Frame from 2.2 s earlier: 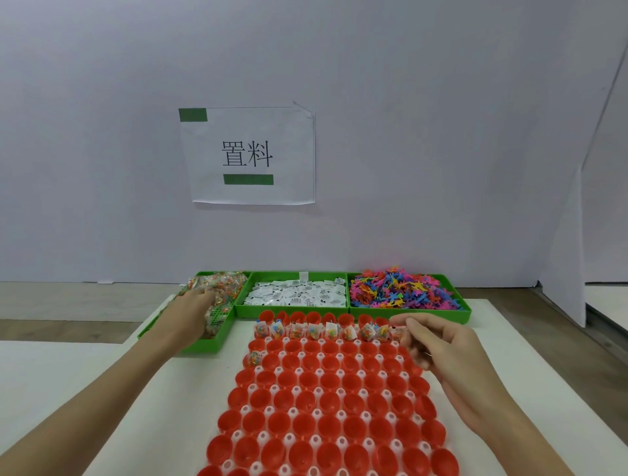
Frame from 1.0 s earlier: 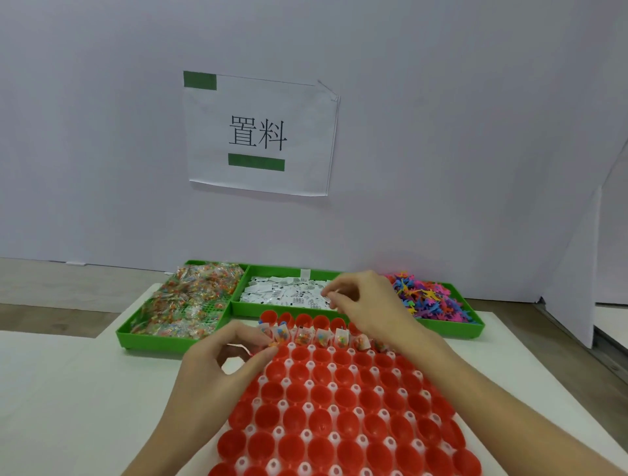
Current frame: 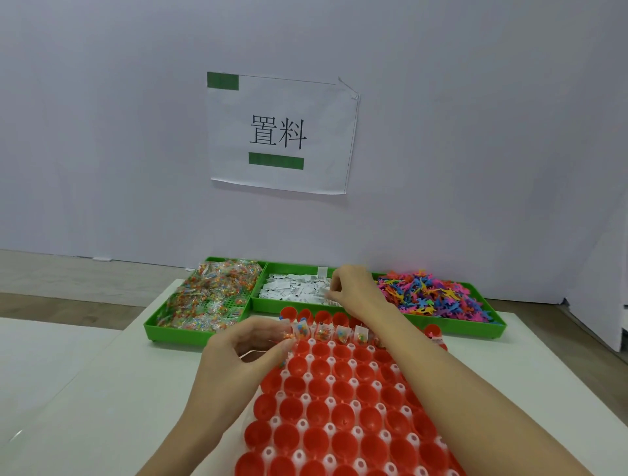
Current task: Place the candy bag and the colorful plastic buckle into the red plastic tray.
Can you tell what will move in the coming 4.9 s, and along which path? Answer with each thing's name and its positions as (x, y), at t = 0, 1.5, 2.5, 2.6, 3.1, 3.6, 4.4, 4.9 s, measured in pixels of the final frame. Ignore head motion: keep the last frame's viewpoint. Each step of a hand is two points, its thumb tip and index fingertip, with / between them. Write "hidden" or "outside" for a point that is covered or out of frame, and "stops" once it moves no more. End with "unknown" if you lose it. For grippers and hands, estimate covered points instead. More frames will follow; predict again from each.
clear candy bag: (292, 338) (319, 364) (271, 336) (271, 336) (273, 338) (289, 343) (298, 354) (299, 354)
small white paper packet: hidden (323, 365) (270, 334) (270, 334) (278, 339) (292, 343) (301, 355) (303, 355)
left hand: (293, 345)/(292, 332) (329, 376)/(317, 364) (278, 338)/(270, 330) (278, 339)/(270, 330) (281, 344)/(275, 337) (294, 350)/(289, 335) (302, 361)/(297, 349) (303, 361)/(298, 352)
right hand: (323, 291)/(336, 299) (414, 302)/(405, 304) (410, 307)/(398, 305) (413, 305)/(403, 306) (410, 301)/(417, 309) (413, 285)/(411, 286) (425, 292)/(425, 291) (425, 289)/(419, 289)

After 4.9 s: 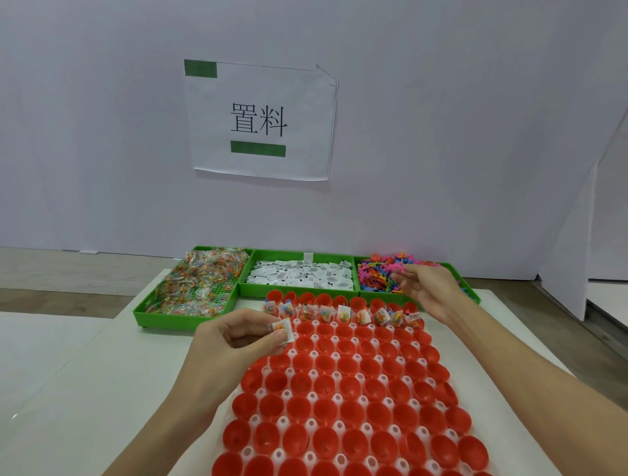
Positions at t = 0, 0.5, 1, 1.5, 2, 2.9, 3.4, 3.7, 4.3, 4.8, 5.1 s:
clear candy bag: (281, 330) (280, 331) (277, 325) (284, 334) (276, 315) (282, 339) stops
small white paper packet: (285, 331) (284, 332) (281, 326) (289, 335) (278, 315) hidden hidden hidden hidden hidden (284, 339)
pink plastic buckle: (396, 268) (413, 265) (365, 266) (299, 334) hidden hidden hidden hidden hidden hidden hidden
left hand: (285, 337)/(280, 328) (285, 338)/(279, 328) (282, 331)/(278, 318) (289, 342)/(285, 330) (275, 326)/(272, 309) (280, 342)/(279, 335) (278, 343)/(280, 339) (279, 342)/(282, 339) (281, 341)/(279, 338) (277, 342)/(278, 340) (271, 333)/(274, 335)
right hand: (404, 269)/(399, 269) (404, 260)/(405, 264) (372, 260)/(368, 261) (297, 324)/(291, 327) (285, 315)/(277, 307) (283, 334)/(281, 328) (283, 336)/(282, 333) (288, 337)/(287, 333) (281, 330)/(282, 329) (281, 334)/(281, 321) (301, 303)/(297, 307)

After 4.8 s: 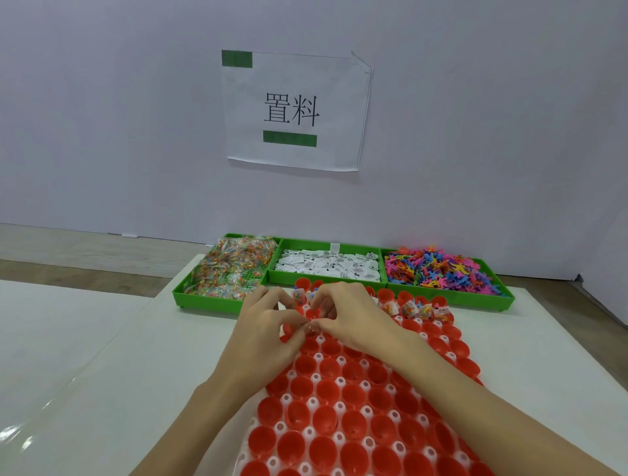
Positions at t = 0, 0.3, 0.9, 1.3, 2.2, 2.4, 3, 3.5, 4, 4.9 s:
clear candy bag: hidden hidden hidden hidden (300, 296) (296, 297) (292, 294) (292, 297) (321, 311) (345, 328)
small white paper packet: hidden hidden hidden hidden hidden hidden hidden (335, 263) (379, 311) (349, 328)
left hand: (306, 327)/(308, 325) (301, 318)/(304, 320) (240, 280)/(243, 273) (248, 294)/(245, 291) (294, 291)/(289, 293) (293, 294)/(287, 294) (287, 294)/(281, 294) (288, 296)/(287, 286) (331, 320)/(313, 313) (351, 337)/(343, 326)
right hand: (310, 320)/(310, 307) (331, 291)/(327, 295) (445, 298)/(427, 307) (455, 296)/(437, 309) (438, 307)/(422, 317) (392, 292)/(383, 295) (330, 275)/(331, 270) (334, 262)/(336, 264) (384, 311)/(381, 303) (383, 313)/(367, 311)

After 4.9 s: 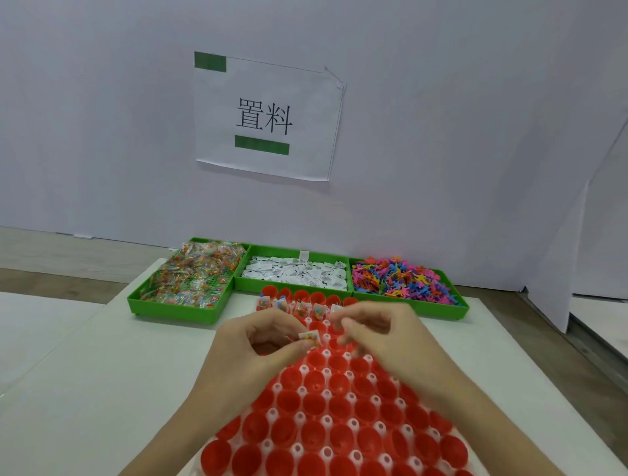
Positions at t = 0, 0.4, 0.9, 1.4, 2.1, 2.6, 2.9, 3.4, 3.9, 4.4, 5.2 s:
clear candy bag: (307, 337) (285, 326) (282, 320) (303, 337) (316, 367) (305, 346) (294, 323) (297, 333) hidden hidden (298, 339)
small white paper packet: (311, 337) (287, 325) (284, 319) (305, 335) hidden hidden hidden hidden hidden hidden (299, 336)
orange-red plastic buckle: hidden hidden (387, 273) (337, 327) (323, 339) (312, 349) (303, 320) hidden hidden hidden hidden
left hand: (313, 346)/(306, 335) (288, 334)/(285, 330) (286, 328)/(279, 323) (303, 342)/(300, 337) (316, 370)/(318, 361) (302, 351)/(300, 340) (293, 332)/(291, 320) (299, 337)/(301, 318) (292, 342)/(298, 338) (282, 347)/(299, 349) (268, 325)/(279, 317)
right hand: (345, 322)/(330, 320) (378, 288)/(381, 286) (387, 271)/(390, 277) (347, 321)/(345, 328) (320, 358)/(323, 369) (309, 358)/(310, 349) (301, 326)/(298, 320) (301, 332)/(298, 325) (299, 333)/(292, 327) (302, 338)/(299, 327) (339, 306)/(327, 306)

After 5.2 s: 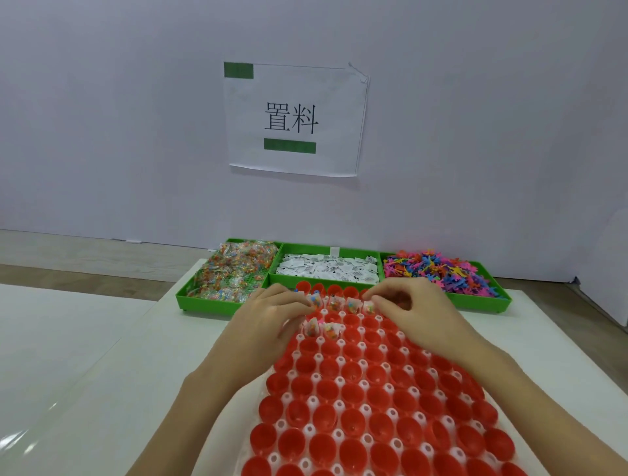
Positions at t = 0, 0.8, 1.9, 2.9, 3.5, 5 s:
clear candy bag: hidden hidden (273, 286) (287, 302) (292, 299) (311, 308)
left hand: (304, 318)/(315, 310) (244, 292)/(253, 294) (275, 294)/(270, 290) (288, 307)/(283, 307) (292, 303)/(288, 303) (320, 319)/(303, 315)
right hand: (372, 298)/(361, 298) (435, 314)/(423, 314) (393, 334)/(357, 331) (328, 325)/(326, 317) (335, 290)/(332, 290) (341, 288)/(340, 287)

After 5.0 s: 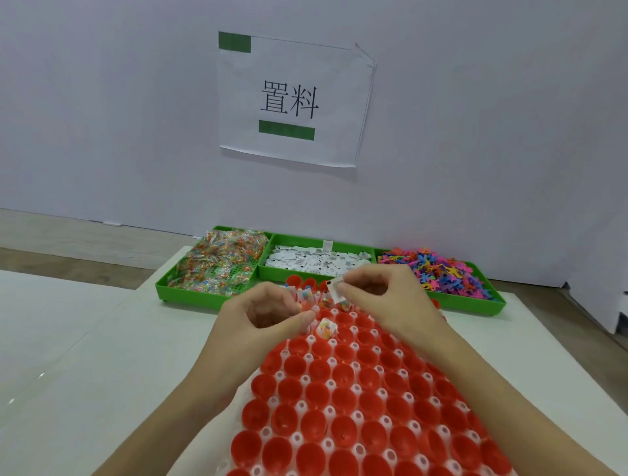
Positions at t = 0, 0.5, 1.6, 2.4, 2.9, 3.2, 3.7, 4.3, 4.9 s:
clear candy bag: (304, 306) (340, 355) (299, 316) (296, 311) (333, 349) (342, 367) (355, 357) (350, 324) (343, 331)
small white paper packet: (336, 291) (336, 350) (296, 315) (293, 310) (329, 347) (339, 364) (354, 352) (351, 319) (345, 328)
blue plastic buckle: hidden hidden hidden (406, 265) (358, 330) (345, 356) hidden hidden hidden
left hand: (314, 319)/(296, 314) (353, 370)/(340, 342) (308, 321)/(290, 320) (304, 319)/(287, 320) (339, 363)/(325, 348) (352, 379)/(336, 361) (358, 369)/(349, 354) (355, 322)/(349, 319) (348, 333)/(342, 329)
right hand: (337, 285)/(336, 284) (353, 356)/(337, 353) (392, 284)/(384, 276) (409, 265)/(409, 265) (363, 336)/(364, 338) (352, 364)/(349, 368) (361, 360)/(363, 361) (351, 322)/(354, 323) (347, 325)/(344, 324)

